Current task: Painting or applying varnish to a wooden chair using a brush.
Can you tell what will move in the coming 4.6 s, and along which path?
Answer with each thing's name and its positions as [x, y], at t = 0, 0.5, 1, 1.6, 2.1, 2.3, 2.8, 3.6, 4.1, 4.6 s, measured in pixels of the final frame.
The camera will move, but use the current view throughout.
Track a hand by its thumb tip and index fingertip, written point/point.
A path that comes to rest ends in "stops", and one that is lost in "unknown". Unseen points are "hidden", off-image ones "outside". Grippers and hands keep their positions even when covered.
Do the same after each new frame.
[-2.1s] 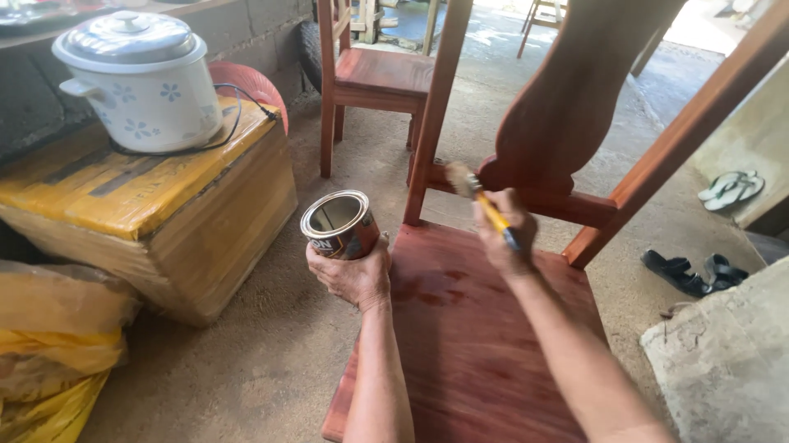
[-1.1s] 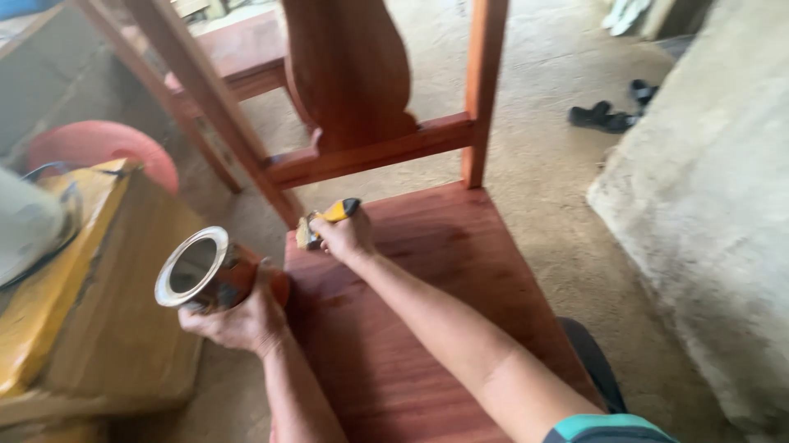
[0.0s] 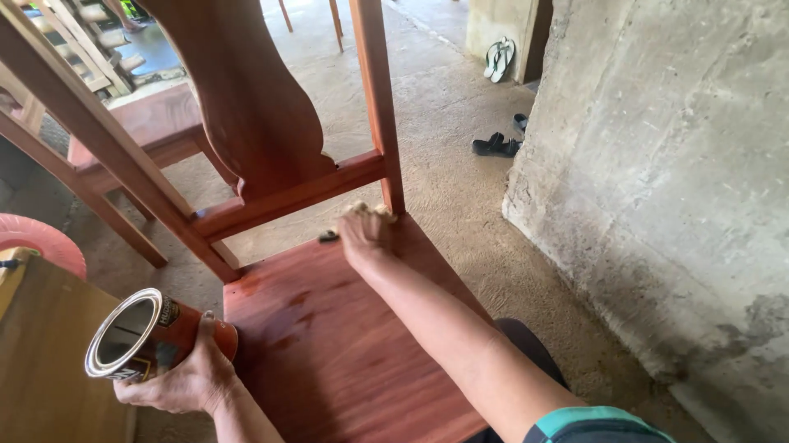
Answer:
open metal varnish can: [145, 337] [143, 325] [148, 319] [146, 324] [150, 325] [150, 324] [150, 321] [154, 313] [161, 310] [162, 311]
yellow-handled paintbrush: [355, 224] [327, 226] [301, 154] outside outside outside [266, 28] outside outside outside
left hand: [208, 321]/[127, 367] [198, 310]/[114, 356] [207, 304]/[111, 354] [206, 308]/[109, 358] [211, 309]/[113, 356] [210, 309]/[112, 357] [207, 308]/[110, 353] [211, 297]/[117, 346] stops
right hand: [353, 219]/[355, 212] [322, 231]/[330, 233] [293, 162]/[299, 153] outside outside outside [267, 59]/[264, 53] outside outside outside

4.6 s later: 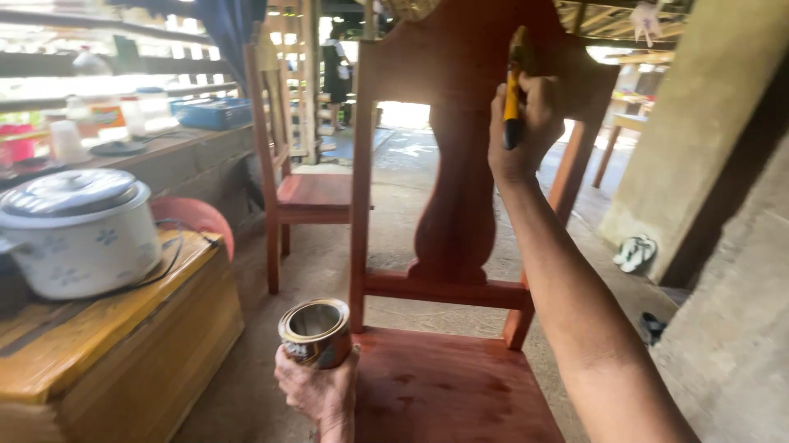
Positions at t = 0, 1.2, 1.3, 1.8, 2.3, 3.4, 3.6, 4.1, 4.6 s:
yellow-handled paintbrush: [514, 89] [402, 138] [407, 129] [396, 166] [412, 164] [414, 169] [413, 159] [412, 154] [430, 183]
left hand: [355, 344]/[280, 346] [346, 349]/[272, 344] [346, 350]/[272, 344] [347, 353]/[273, 349] [343, 346]/[269, 351] [343, 346]/[267, 353] [345, 349]/[268, 357] stops
right hand: [505, 83]/[517, 84] [389, 133]/[386, 137] [391, 127]/[386, 130] [389, 158]/[399, 165] [405, 150]/[417, 158] [407, 167]/[414, 172] [406, 157]/[416, 162] [408, 150]/[419, 156] [415, 173]/[421, 181]

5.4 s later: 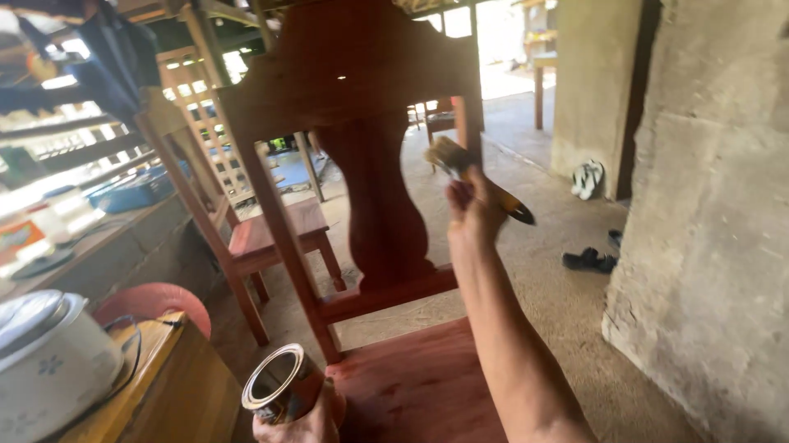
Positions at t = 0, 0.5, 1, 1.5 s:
yellow-handled paintbrush: [478, 181] [436, 146] [465, 148] [445, 158]
right hand: [472, 167]/[469, 172] [441, 135]/[435, 133] [451, 144]/[453, 142] [444, 158]/[449, 156]

